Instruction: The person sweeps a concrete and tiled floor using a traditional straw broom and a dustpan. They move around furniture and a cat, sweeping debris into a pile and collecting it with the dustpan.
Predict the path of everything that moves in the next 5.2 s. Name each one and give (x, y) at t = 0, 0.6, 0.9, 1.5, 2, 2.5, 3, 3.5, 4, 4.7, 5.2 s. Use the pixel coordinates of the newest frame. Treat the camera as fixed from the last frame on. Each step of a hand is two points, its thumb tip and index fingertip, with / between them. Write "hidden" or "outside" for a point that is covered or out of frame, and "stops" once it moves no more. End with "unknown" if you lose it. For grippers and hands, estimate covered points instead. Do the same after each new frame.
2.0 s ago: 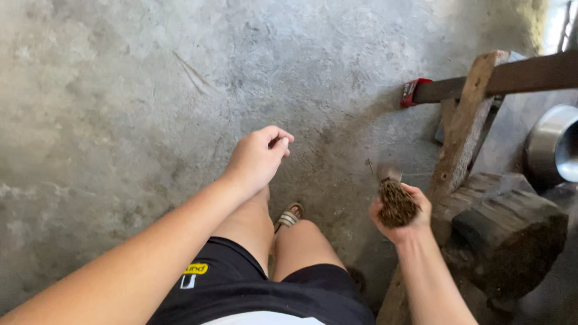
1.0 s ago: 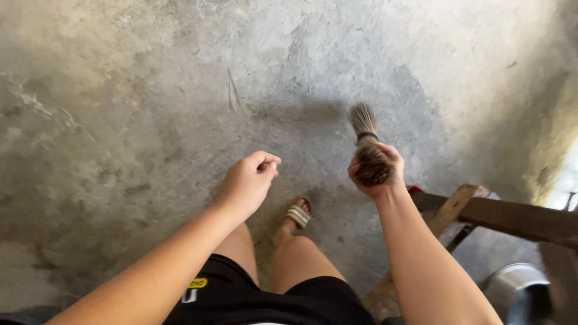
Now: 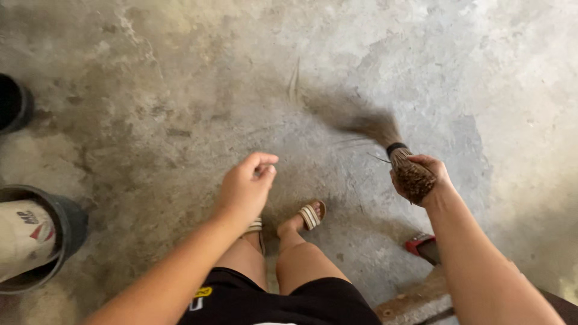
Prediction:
straw broom with black band: (396, 150) (288, 204) (395, 129) (259, 109) (329, 37) (335, 71) (490, 64) (431, 102) (521, 52) outside (524, 138)
left hand: (275, 166)/(276, 157) (268, 159)/(269, 149) (251, 155)/(253, 147) (231, 47)/(235, 43) (243, 13)/(247, 13) outside outside outside outside outside outside
right hand: (407, 155)/(393, 161) (287, 180)/(279, 189) (400, 130)/(389, 138) (274, 97)/(268, 102) (323, 55)/(317, 73) (366, 53)/(356, 66) (499, 81)/(476, 89) (451, 99)/(442, 94) (523, 73)/(495, 72) outside (545, 126)/(528, 127)

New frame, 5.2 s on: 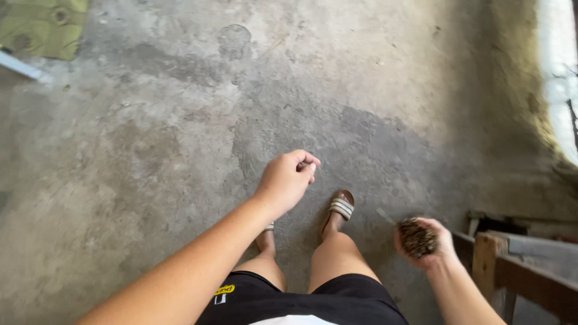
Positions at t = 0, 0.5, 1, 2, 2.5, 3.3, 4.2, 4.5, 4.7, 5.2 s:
straw broom with black band: (415, 237) (418, 105) (441, 156) (454, 61) (574, 56) outside outside outside outside outside
left hand: (312, 168)/(317, 167) (398, 150)/(397, 150) (413, 108)/(413, 111) (459, 13)/(457, 20) (524, 3)/(523, 10) outside outside outside outside outside
right hand: (416, 214)/(406, 215) (452, 126)/(426, 135) (452, 142)/(441, 147) (458, 56)/(450, 64) outside/(563, 81) outside outside outside outside outside

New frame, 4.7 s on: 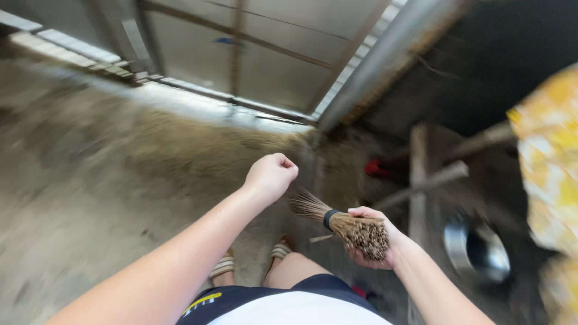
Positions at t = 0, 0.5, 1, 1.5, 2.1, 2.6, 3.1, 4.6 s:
straw broom with black band: (333, 219) (431, 273) (469, 262) (418, 214) (120, 167) outside outside hidden
long-handled metal dustpan: (368, 206) (368, 206) (374, 228) (327, 190) (42, 218) outside outside hidden
left hand: (295, 173)/(291, 175) (436, 191)/(424, 156) (441, 191)/(438, 175) (356, 167)/(340, 157) outside unknown
right hand: (350, 212)/(341, 232) (462, 270)/(444, 274) (494, 263)/(476, 266) (441, 202)/(421, 213) (131, 140)/(118, 158) outside outside unknown

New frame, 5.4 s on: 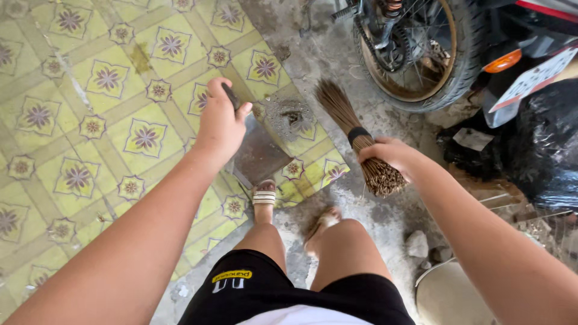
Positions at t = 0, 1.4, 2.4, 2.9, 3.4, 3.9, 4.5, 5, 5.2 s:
straw broom with black band: (359, 137) (347, 140) (314, 161) (314, 161) (321, 109) (339, 132) (341, 148) (314, 169) (329, 152)
long-handled metal dustpan: (258, 155) (259, 114) (250, 119) (253, 116) (246, 119) (244, 123) (247, 126) stops
left hand: (248, 105)/(225, 83) (250, 63)/(229, 43) (245, 70)/(224, 49) (239, 77)/(218, 58) (220, 88)/(197, 72) (213, 83)/(190, 65) (177, 72)/(200, 79) (176, 70)/(199, 81) (182, 72)/(200, 83)
right hand: (362, 158)/(363, 154) (368, 157)/(363, 148) (332, 172)/(331, 172) (327, 168)/(329, 175) (321, 130)/(323, 130) (353, 150)/(351, 142) (355, 170)/(355, 171) (335, 184)/(332, 173) (330, 173)/(332, 172)

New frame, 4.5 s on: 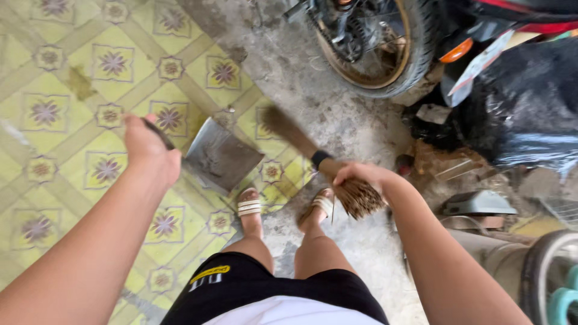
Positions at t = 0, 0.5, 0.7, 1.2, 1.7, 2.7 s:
straw broom with black band: (322, 160) (298, 186) (310, 165) (321, 181) (246, 164) (304, 162)
long-handled metal dustpan: (222, 155) (218, 157) (221, 158) (225, 160) (181, 189) (193, 168)
left hand: (132, 116)/(160, 116) (131, 113)/(159, 117) (138, 114)/(161, 119) (121, 176)/(138, 183) (88, 203)/(105, 213) (83, 185)/(97, 197)
right hand: (339, 181)/(339, 179) (323, 200)/(317, 185) (316, 187)/(316, 183) (339, 197)/(328, 191) (273, 162)/(264, 173) (323, 167)/(313, 175)

